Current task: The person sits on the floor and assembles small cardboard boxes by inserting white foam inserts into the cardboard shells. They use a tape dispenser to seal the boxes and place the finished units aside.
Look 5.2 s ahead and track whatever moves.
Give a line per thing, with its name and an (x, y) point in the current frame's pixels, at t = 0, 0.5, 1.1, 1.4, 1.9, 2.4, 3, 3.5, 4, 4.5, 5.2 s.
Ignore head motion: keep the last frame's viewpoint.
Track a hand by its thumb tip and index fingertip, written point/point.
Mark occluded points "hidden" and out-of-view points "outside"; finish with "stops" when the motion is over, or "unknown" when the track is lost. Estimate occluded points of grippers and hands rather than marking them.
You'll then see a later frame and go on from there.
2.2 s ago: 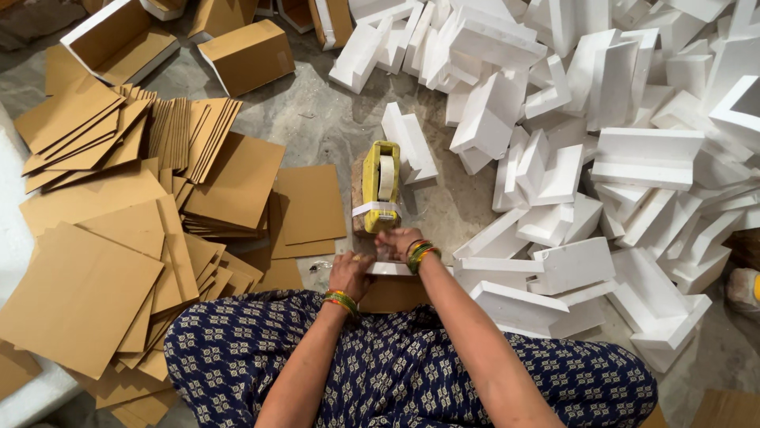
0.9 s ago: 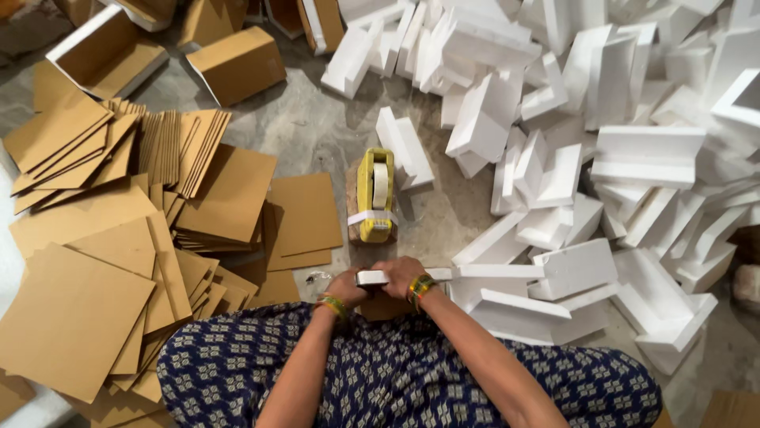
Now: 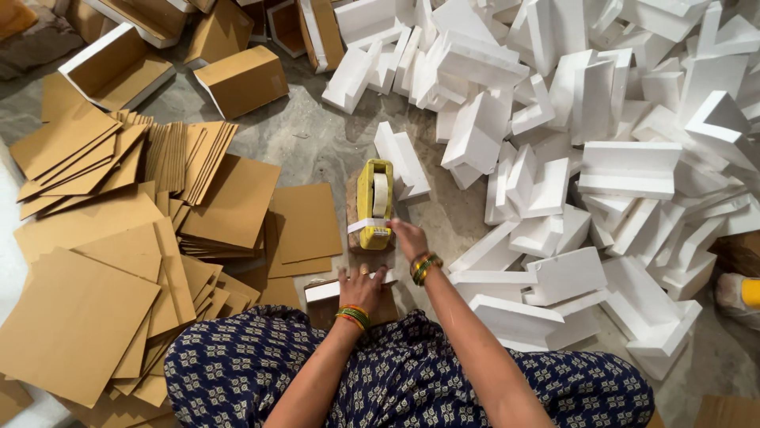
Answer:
cardboard-covered foam corner piece: (344, 300) (347, 298) (346, 295) (352, 294) (346, 305) (348, 301) (354, 298) (362, 299) (371, 288) (374, 289) (377, 291)
left hand: (377, 282)/(385, 265) (376, 283)/(374, 270) (378, 287)/(371, 266) (380, 287)/(373, 258) (373, 279)/(372, 270) (383, 299)/(380, 280) (379, 280)/(376, 274) (314, 283)/(317, 277) (326, 275)/(328, 265) (333, 283)/(333, 266) (334, 282)/(336, 263)
right hand: (393, 224)/(388, 227) (386, 304)/(388, 296) (394, 285)/(399, 272) (383, 247)/(381, 248) (375, 268)/(370, 266) (387, 278)/(387, 279) (386, 295)/(383, 272) (383, 295)/(381, 279) (389, 285)/(391, 268) (393, 289)/(395, 269) (394, 292)/(395, 270)

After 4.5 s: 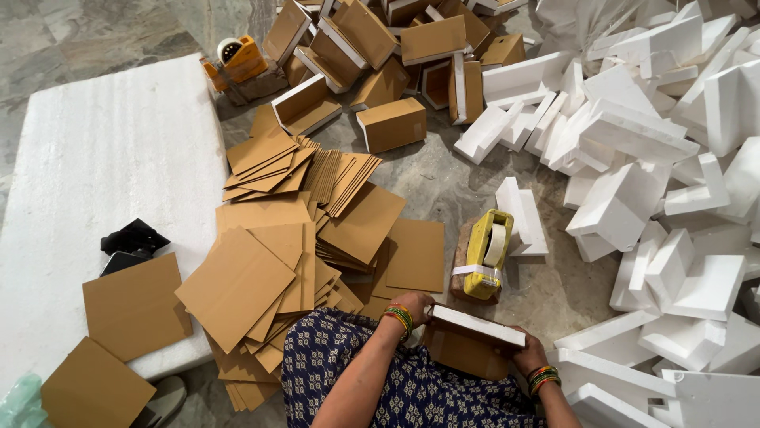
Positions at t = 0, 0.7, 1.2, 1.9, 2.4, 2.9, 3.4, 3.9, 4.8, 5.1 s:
cardboard-covered foam corner piece: (471, 340) (474, 343) (485, 349) (501, 351) (500, 350) (490, 352) (490, 352) (484, 356) (484, 357) (504, 355)
left hand: (431, 321)/(433, 304) (432, 320)/(437, 302) (447, 322)/(454, 306) (455, 329)/(461, 315) (465, 342)/(462, 318) (459, 336)/(465, 316) (461, 338)/(465, 317) (461, 344)/(462, 320) (467, 347)/(466, 326) (464, 331)/(488, 326)
right hand: (492, 347)/(498, 325) (493, 350)/(499, 327) (545, 339)/(527, 312) (477, 347)/(476, 341) (463, 344)/(463, 347) (489, 315)/(494, 311) (475, 296)/(471, 297) (460, 314)/(467, 317) (476, 314)/(478, 324) (504, 320)/(500, 321)

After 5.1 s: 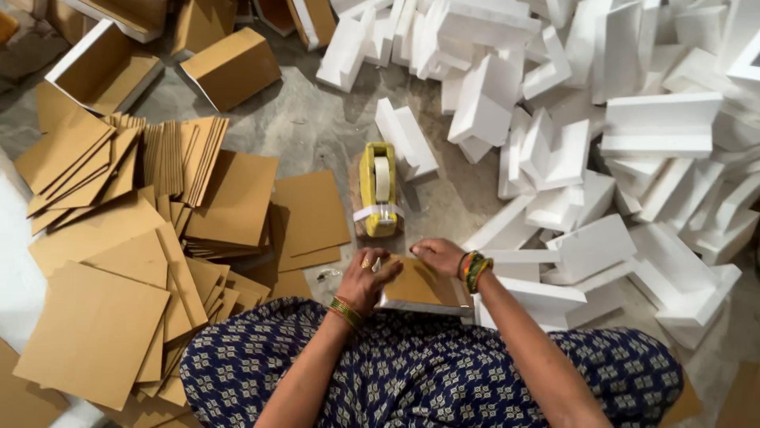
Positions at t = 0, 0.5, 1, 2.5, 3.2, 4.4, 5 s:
cardboard-covered foam corner piece: (422, 287) (441, 324) (415, 276) hidden hidden hidden hidden
flat brown cardboard sheet: (232, 197) (232, 197) (232, 197) (232, 197) (238, 201) (236, 201) (390, 272)
white L-shaped foam insert: (406, 139) (406, 139) (406, 139) (406, 139) (406, 139) (416, 282) (419, 300)
left hand: (378, 281)/(398, 268) (412, 313)/(427, 310) (379, 283)/(376, 266) (308, 247)/(288, 239) (257, 231)/(243, 231) (225, 218)/(228, 219) (344, 269)/(350, 259)
right hand: (415, 254)/(413, 256) (420, 279)/(421, 280) (505, 237)/(481, 229) (437, 101)/(427, 87) (502, 295)/(492, 263) (411, 268)/(407, 257) (422, 276)/(433, 230)

